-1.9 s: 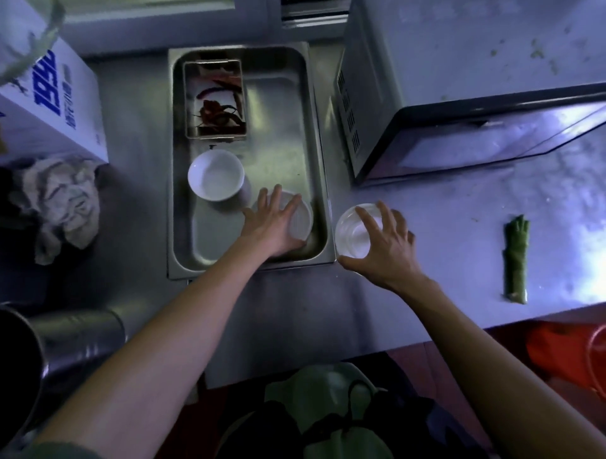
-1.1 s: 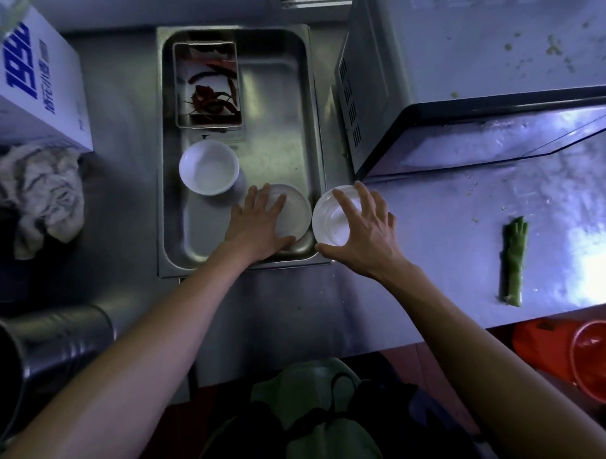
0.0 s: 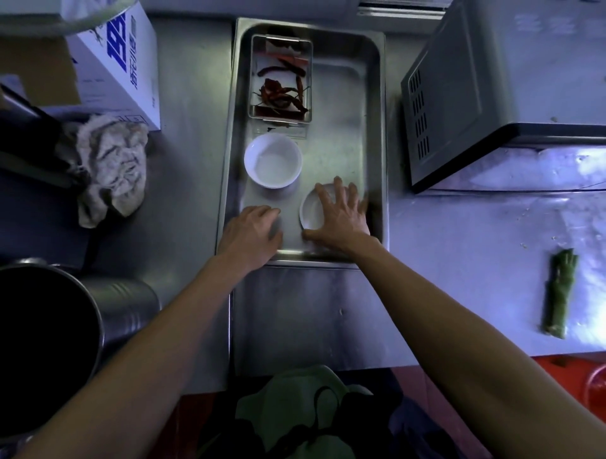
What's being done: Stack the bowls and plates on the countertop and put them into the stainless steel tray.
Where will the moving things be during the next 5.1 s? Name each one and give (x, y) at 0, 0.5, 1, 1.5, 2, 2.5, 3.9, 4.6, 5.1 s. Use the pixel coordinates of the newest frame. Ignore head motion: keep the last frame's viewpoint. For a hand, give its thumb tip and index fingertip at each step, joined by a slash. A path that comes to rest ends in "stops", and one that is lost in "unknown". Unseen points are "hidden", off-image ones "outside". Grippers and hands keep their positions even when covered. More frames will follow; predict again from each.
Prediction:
left hand: (277, 233)/(276, 212) (281, 230)/(277, 207) (415, 278)/(412, 250) outside outside outside outside outside outside
right hand: (304, 234)/(320, 183) (315, 226)/(325, 185) (454, 295)/(462, 262) outside outside outside outside outside outside

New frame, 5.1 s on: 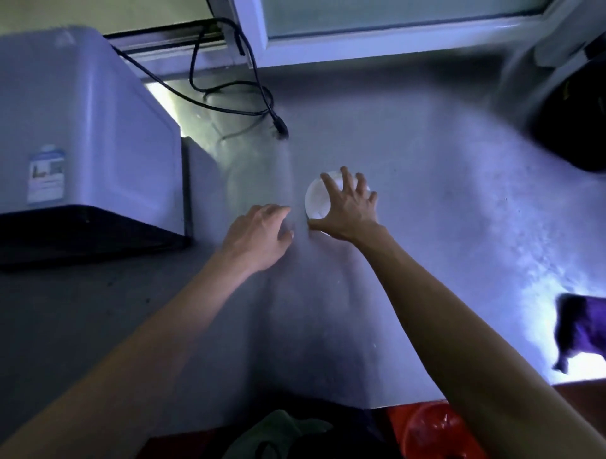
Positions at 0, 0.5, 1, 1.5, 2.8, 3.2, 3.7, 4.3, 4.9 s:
small white plate: (335, 202) (229, 301) (179, 369) (180, 358) outside outside outside outside outside
green vegetable stalk: (146, 350) (146, 350) (146, 350) (144, 350) outside outside outside outside outside
left hand: (290, 229)/(285, 208) (160, 339)/(158, 313) (113, 407)/(113, 384) (132, 378)/(125, 361) outside outside outside outside outside
right hand: (308, 225)/(325, 177) (204, 341)/(211, 279) (158, 415)/(158, 348) (164, 401)/(162, 338) outside outside outside outside outside

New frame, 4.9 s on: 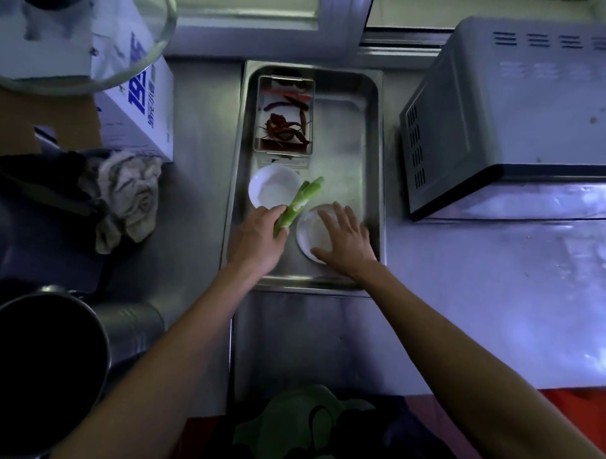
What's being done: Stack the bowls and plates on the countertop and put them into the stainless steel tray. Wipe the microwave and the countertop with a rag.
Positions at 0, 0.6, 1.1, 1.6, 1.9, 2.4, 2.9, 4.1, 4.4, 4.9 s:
green vegetable stalk: (294, 209) (330, 219) (331, 223) (332, 227) (330, 234) stops
left hand: (285, 227)/(287, 208) (319, 238)/(326, 224) (323, 245)/(323, 232) (331, 264)/(330, 246) (373, 287)/(372, 270) (566, 400)/(563, 365) outside outside outside outside
right hand: (313, 251)/(322, 209) (345, 252)/(343, 213) (343, 259)/(339, 226) (369, 279)/(370, 252) (424, 309)/(433, 276) outside outside outside outside outside

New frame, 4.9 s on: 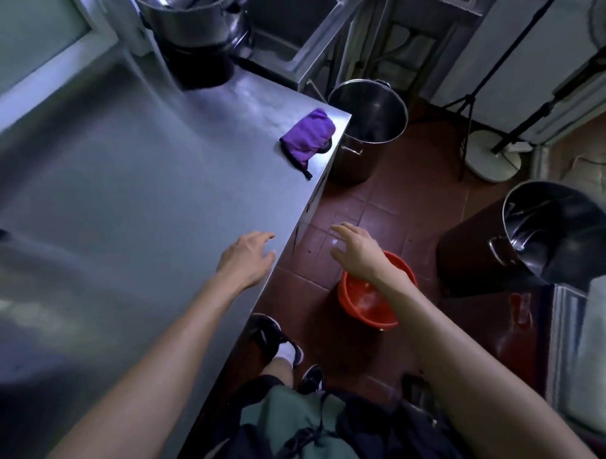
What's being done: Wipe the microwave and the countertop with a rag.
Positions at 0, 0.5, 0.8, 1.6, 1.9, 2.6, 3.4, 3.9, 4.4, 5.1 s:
purple rag: (309, 137) (309, 137) (309, 137) (303, 141) (276, 163) (140, 347) outside outside outside outside
left hand: (272, 249)/(271, 233) (271, 192)/(268, 179) (283, 160)/(275, 146) (298, 150)/(290, 136) (267, 172)/(263, 161) (136, 374)/(113, 358) outside outside outside outside
right hand: (332, 253)/(333, 228) (323, 191)/(321, 168) (319, 151)/(316, 125) (312, 146)/(305, 131) (284, 169)/(276, 153) (169, 342)/(133, 323) outside outside outside outside

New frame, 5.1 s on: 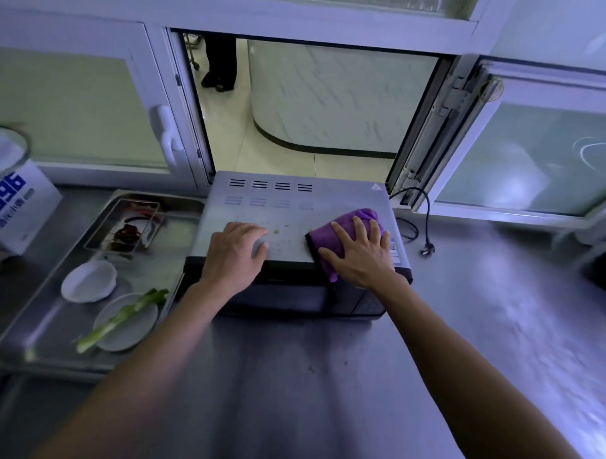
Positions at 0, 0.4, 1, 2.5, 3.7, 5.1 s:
purple rag: (343, 238) (276, 232) (228, 236) (352, 190) (236, 246) (243, 185)
left hand: (262, 245)/(263, 234) (194, 245)/(199, 237) (180, 252)/(184, 240) (316, 201)/(316, 194) (183, 242)/(188, 229) (196, 205)/(202, 198)
right hand: (323, 248)/(336, 221) (258, 238)/(266, 215) (210, 250)/(223, 223) (338, 190)/(346, 175) (211, 256)/(230, 231) (219, 184)/(241, 172)

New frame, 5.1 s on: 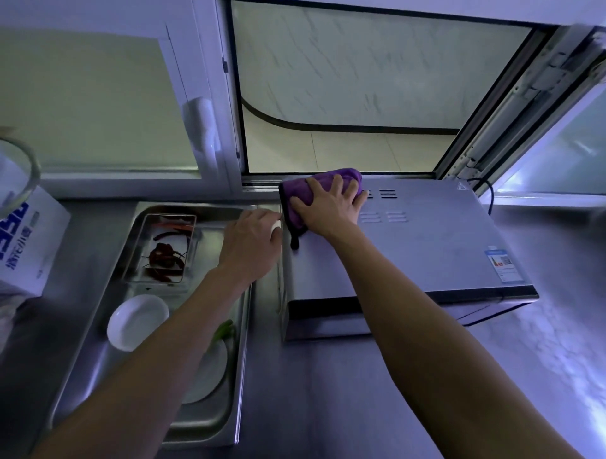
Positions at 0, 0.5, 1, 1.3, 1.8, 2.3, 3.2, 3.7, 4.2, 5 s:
purple rag: (319, 196) (324, 201) (347, 262) (372, 258) (442, 229) (433, 199) (317, 256) (428, 294) (507, 295) (461, 313)
left hand: (275, 229)/(278, 217) (277, 231)/(281, 219) (301, 252)/(305, 238) (333, 250)/(334, 238) (405, 230)/(401, 219) (380, 215)/(375, 205) (269, 257)/(276, 238) (366, 288)/(370, 272) (447, 297)/(454, 279) (426, 297)/(430, 288)
right hand: (295, 198)/(311, 179) (307, 206)/(318, 186) (329, 275)/(340, 246) (353, 269)/(363, 241) (427, 235)/(433, 213) (417, 204)/(423, 186) (296, 275)/(306, 242) (405, 306)/(424, 280) (489, 288)/(530, 292) (454, 302)/(479, 313)

